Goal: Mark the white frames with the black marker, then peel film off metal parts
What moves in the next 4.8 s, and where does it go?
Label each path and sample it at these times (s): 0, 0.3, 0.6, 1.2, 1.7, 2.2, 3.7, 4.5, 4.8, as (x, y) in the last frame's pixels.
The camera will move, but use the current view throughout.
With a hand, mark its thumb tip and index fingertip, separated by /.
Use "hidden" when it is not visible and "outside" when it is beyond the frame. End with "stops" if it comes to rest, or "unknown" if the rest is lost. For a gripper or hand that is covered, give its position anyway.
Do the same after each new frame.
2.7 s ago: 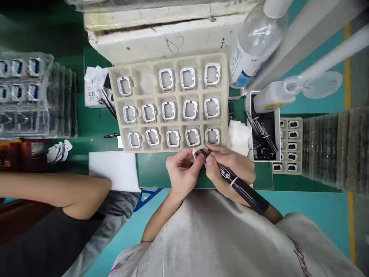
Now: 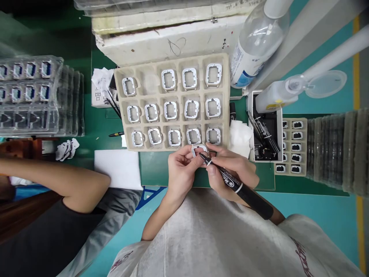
black marker: (239, 187) (238, 185) (244, 184) (253, 181) (252, 178) (251, 182) (235, 181) (229, 183) (233, 182)
white square frame: (199, 152) (199, 153) (196, 153) (147, 78) hidden hidden (147, 84) stops
white square frame: (169, 79) (169, 79) (169, 79) (169, 79) (169, 77) (169, 80) (199, 150) stops
left hand: (209, 157)/(203, 151) (210, 156)/(204, 151) (205, 152)/(200, 150) (152, 81)/(139, 77) (170, 78)/(163, 84) (174, 82)/(168, 82) (203, 151)/(204, 157) (204, 152)/(198, 164) (204, 152)/(201, 161)
right hand: (208, 166)/(209, 162) (208, 166)/(213, 162) (221, 172)/(229, 164) (235, 168)/(228, 160) (224, 169)/(235, 157) (224, 164)/(231, 158) (206, 161)/(205, 159) stops

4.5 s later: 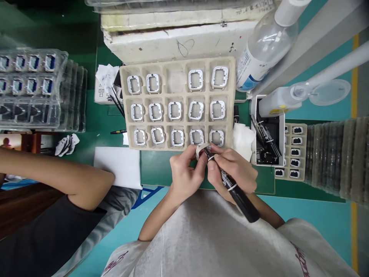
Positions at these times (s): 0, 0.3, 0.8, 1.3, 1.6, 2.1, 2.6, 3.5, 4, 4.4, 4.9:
black marker: (232, 185) (236, 185) (237, 184) (237, 183) (241, 183) (240, 182) (240, 182) (244, 182) (248, 188) (251, 191) (254, 193)
left hand: (207, 154)/(200, 165) (207, 154)/(203, 162) (206, 154)/(203, 161) (207, 153)/(204, 159) (215, 155)/(208, 154) (213, 154)/(206, 160) (214, 155)/(206, 160) (210, 154)/(207, 158) (215, 156)/(209, 155) (213, 157)/(208, 155) (213, 158)/(209, 159)
right hand: (208, 163)/(207, 162) (209, 161)/(208, 160) (209, 159)/(209, 158) (211, 159)/(210, 158) (212, 161)/(213, 160) (211, 158)/(210, 158) (212, 158)/(212, 158) (213, 160)/(213, 158) (215, 163)/(216, 163) (220, 167)/(226, 164) (221, 172)/(226, 168)

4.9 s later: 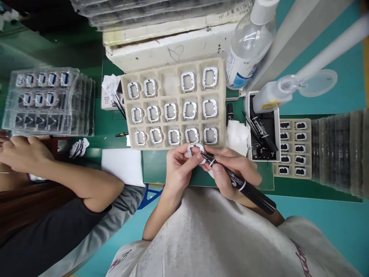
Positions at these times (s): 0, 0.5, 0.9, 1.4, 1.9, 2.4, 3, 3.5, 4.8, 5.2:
black marker: (240, 183) (253, 185) (252, 184) (248, 181) (250, 181) (231, 180) (232, 178) (233, 178) (226, 185) (229, 182)
white square frame: (196, 152) (195, 146) (170, 79) (169, 81) stops
white square frame: (188, 82) (188, 82) (188, 82) (190, 81) (182, 100) (199, 149) stops
left hand: (204, 153)/(202, 155) (201, 149)/(200, 152) (171, 80)/(159, 66) (192, 85)/(187, 77) (194, 104)/(182, 99) (203, 150)/(204, 151) (203, 153)/(203, 156) stops
right hand: (211, 165)/(212, 160) (225, 166)/(227, 161) (226, 165)/(227, 161) (224, 161)/(224, 160) (224, 165)/(228, 159) (206, 160)/(203, 157) (207, 159)/(205, 156) (208, 157)/(205, 155) (204, 158)/(201, 156) (206, 158)/(204, 157)

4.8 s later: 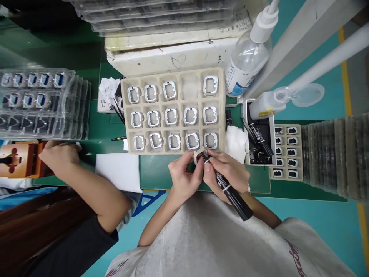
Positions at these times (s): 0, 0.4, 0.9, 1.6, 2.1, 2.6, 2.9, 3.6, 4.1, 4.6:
black marker: (229, 189) (231, 186) (238, 184) (235, 183) (235, 183) (235, 183) (237, 185) (239, 192) (239, 192) (242, 187)
left hand: (204, 159)/(201, 163) (204, 159)/(202, 162) (209, 156)/(206, 156) (207, 158)/(204, 160) (207, 158)/(204, 159) (206, 158)/(204, 159) (206, 160)/(205, 160) (209, 162)/(200, 159) (206, 158)/(204, 161) (207, 156)/(205, 160)
right hand: (206, 163)/(203, 162) (207, 163)/(206, 163) (212, 164)/(213, 164) (210, 161)/(208, 163) (209, 162)/(208, 162) (209, 161)/(209, 162) (211, 161)/(209, 163) (212, 168)/(213, 167) (213, 170)/(213, 168) (215, 168)/(216, 164)

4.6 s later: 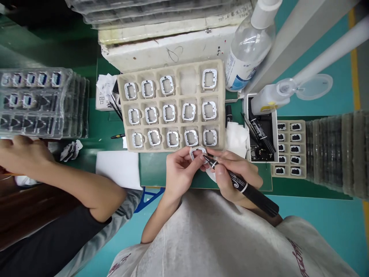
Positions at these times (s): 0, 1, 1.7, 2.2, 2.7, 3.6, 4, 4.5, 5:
black marker: (242, 185) (252, 191) (251, 191) (249, 189) (249, 188) (236, 183) (235, 183) (237, 185) (238, 183)
white square frame: (198, 155) hidden hidden hidden (186, 83) stops
white square frame: (209, 79) (209, 79) (209, 79) (212, 81) (189, 129) (202, 152) stops
left hand: (207, 154)/(204, 157) (210, 85)/(203, 76) (213, 87)/(209, 79) (212, 90)/(207, 82) (204, 129)/(197, 125) (206, 154)/(206, 155) (206, 155)/(206, 155) (207, 155)/(208, 157) (207, 156)/(207, 159)
right hand: (214, 166)/(215, 162) (228, 169)/(230, 168) (227, 169)/(231, 169) (225, 169)/(229, 168) (224, 169)/(230, 163) (211, 162)/(211, 159) stops

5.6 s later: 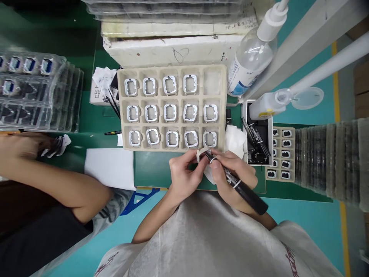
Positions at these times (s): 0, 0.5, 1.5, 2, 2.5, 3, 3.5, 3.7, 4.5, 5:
black marker: (238, 183) (236, 189) (233, 185) (234, 184) (234, 184) (235, 187) (237, 189) (237, 192) (236, 202) (241, 194)
left hand: (208, 157)/(206, 160) (206, 157)/(206, 158) (205, 157)/(203, 160) (204, 157)/(203, 159) (204, 157)/(202, 160) (205, 159)/(204, 160) (214, 160)/(205, 157) (211, 161)/(203, 156) (210, 163)/(203, 159) (215, 161)/(205, 159)
right hand: (211, 163)/(211, 161) (210, 166)/(209, 165) (207, 164)/(208, 162) (208, 163)/(208, 162) (208, 162)/(208, 162) (208, 163)/(208, 161) (209, 165)/(209, 165) (209, 167)/(211, 165) (209, 177)/(210, 175) (213, 173)/(218, 166)

